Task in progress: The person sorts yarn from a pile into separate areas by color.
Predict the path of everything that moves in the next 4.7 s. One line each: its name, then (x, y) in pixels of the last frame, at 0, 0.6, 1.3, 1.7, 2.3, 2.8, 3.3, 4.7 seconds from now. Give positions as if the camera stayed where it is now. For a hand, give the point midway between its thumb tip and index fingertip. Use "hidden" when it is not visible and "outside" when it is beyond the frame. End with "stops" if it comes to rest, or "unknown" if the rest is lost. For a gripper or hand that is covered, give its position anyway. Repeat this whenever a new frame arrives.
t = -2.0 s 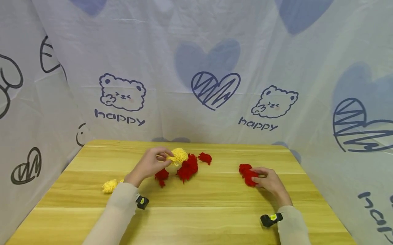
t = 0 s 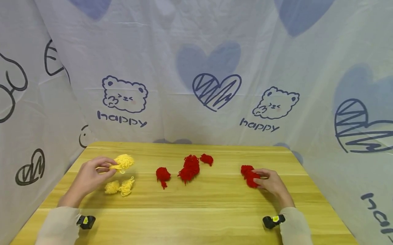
large yellow yarn ball: (124, 162) (118, 163) (107, 168) (101, 172) (100, 181) (99, 185) stops
left hand: (119, 166) (114, 167) (103, 171) (99, 176) (97, 184) (98, 188) stops
right hand: (248, 174) (249, 173) (249, 174) (249, 174) (249, 174) (249, 174) (248, 173) (215, 163)

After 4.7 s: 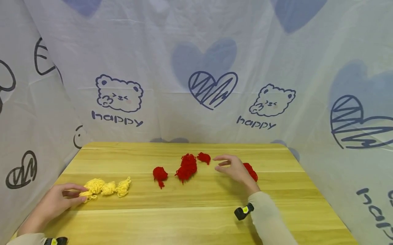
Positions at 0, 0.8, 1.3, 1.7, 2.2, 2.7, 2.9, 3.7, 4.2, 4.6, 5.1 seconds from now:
large shaggy red yarn bundle: (187, 167) (187, 167) (185, 168) (186, 168) (189, 169) (194, 168) (196, 167) (209, 164) (225, 161) (239, 161) (253, 162)
right hand: (212, 162) (191, 162) (186, 164) (187, 166) (189, 166) (194, 163) (196, 163) (209, 159) (224, 157) (239, 158) (252, 158)

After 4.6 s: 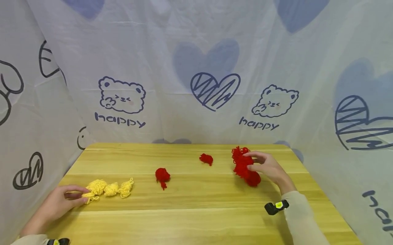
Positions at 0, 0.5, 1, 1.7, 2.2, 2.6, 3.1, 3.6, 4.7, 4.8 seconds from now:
large shaggy red yarn bundle: (242, 162) (256, 164) (264, 166) (273, 168) (271, 169) (268, 172) stops
right hand: (242, 159) (255, 159) (262, 160) (270, 162) (268, 164) (266, 166) (266, 169) (265, 169) (245, 151) (239, 151)

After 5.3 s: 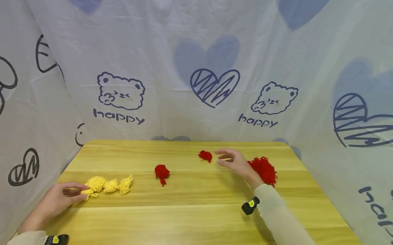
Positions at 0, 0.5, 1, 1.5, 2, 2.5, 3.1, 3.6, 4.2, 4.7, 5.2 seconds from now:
round red yarn ball: (161, 172) (161, 172) (161, 172) (161, 172) (161, 172) (164, 174) (166, 174) (171, 172) (187, 170) (207, 168) (225, 167)
right hand: (213, 155) (193, 164) (179, 165) (169, 168) (162, 171) (163, 173) (167, 172) (171, 170) (187, 168) (204, 166) (221, 165)

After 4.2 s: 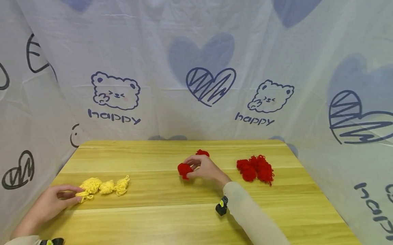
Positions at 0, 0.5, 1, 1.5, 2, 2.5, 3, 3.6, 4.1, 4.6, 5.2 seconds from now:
round red yarn ball: (184, 170) (204, 167) (222, 166) (232, 165) (236, 167) stops
right hand: (184, 167) (202, 165) (219, 164) (228, 162) (230, 165) (230, 165) (230, 161) (221, 157) (209, 155) (203, 155) (200, 155)

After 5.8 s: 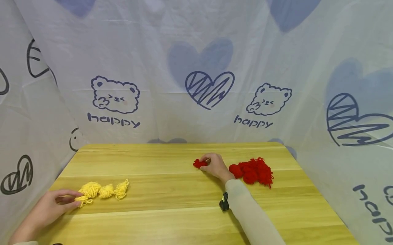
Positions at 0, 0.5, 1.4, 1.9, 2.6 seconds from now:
small red yarn bundle: (200, 163) (204, 163) (217, 167) (221, 170) (221, 173)
right hand: (198, 163) (201, 162) (214, 166) (218, 169) (219, 172)

